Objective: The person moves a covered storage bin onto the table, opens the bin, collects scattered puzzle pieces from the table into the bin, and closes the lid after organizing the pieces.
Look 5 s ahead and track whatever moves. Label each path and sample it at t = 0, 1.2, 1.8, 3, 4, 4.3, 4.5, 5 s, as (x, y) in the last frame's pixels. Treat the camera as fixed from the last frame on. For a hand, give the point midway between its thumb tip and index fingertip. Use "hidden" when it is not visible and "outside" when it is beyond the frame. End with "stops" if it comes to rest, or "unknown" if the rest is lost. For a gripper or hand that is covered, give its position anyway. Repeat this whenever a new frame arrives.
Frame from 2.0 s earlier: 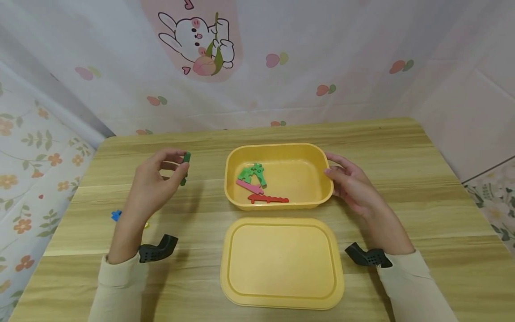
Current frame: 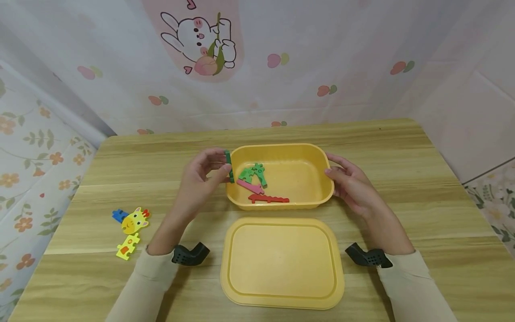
dark green puzzle piece: (229, 166) (238, 172) (253, 202) stops
left hand: (231, 161) (249, 172) (248, 175) (225, 174) (189, 191) (180, 195) (174, 197) (156, 206)

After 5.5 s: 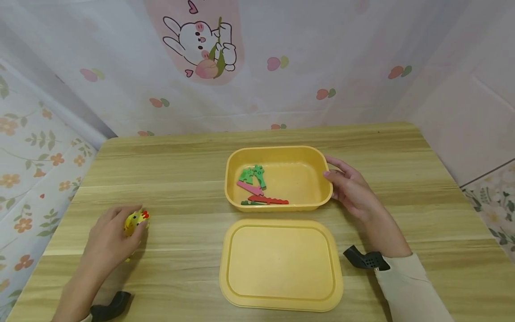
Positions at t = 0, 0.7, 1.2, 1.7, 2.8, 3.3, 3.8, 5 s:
yellow giraffe head puzzle piece: (135, 222) (136, 223) (137, 224) (135, 222) (141, 211) (150, 203) (161, 199) (178, 184)
left hand: (144, 216) (149, 219) (150, 220) (147, 220) (149, 208) (158, 203) (169, 199) (181, 186)

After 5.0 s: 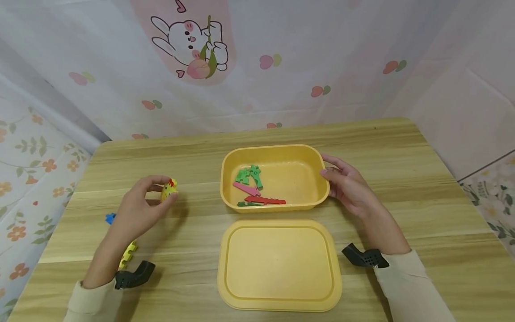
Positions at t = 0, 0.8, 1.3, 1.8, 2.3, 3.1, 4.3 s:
yellow giraffe head puzzle piece: (169, 189) (185, 174) (187, 171) (194, 163) (208, 163) (229, 159) (254, 181)
left hand: (176, 189) (188, 173) (189, 167) (194, 157) (207, 156) (231, 154) (247, 167)

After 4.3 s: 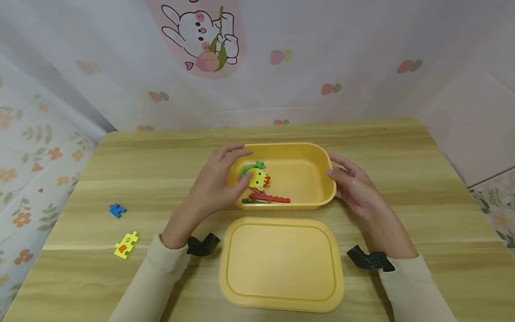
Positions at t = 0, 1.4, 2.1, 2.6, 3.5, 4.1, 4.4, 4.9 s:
left hand: (254, 165) (215, 176) (179, 189) (162, 196) (144, 202) (137, 207) (133, 210) (128, 212)

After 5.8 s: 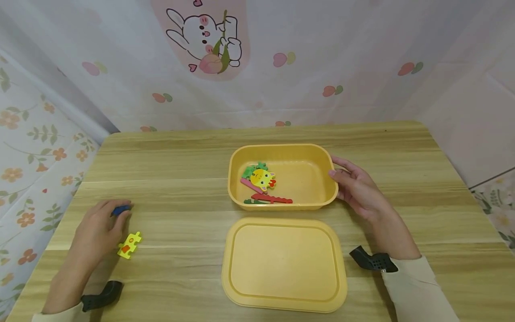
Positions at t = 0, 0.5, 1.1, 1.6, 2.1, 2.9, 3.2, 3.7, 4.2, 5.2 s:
blue puzzle piece: (121, 210) (119, 204) (131, 192) (142, 182) (154, 176) (169, 168) (175, 165) (186, 162) (198, 159) (223, 156)
left hand: (130, 208) (129, 203) (139, 192) (151, 182) (162, 177) (175, 169) (180, 166) (192, 164) (203, 162) (228, 158)

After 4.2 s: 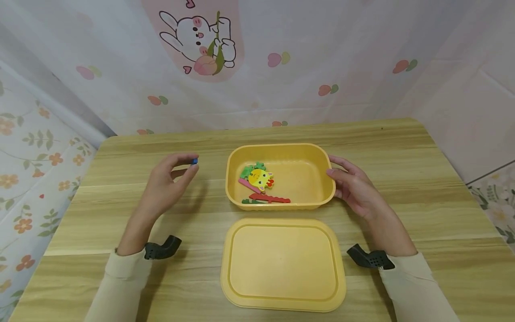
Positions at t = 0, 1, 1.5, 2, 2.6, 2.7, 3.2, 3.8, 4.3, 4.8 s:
blue puzzle piece: (195, 161) (220, 158) (235, 158) (240, 167) (244, 192) stops
left hand: (200, 163) (224, 159) (238, 160) (248, 169) (246, 167) (245, 167) (236, 176) (203, 189) (181, 200) (165, 215)

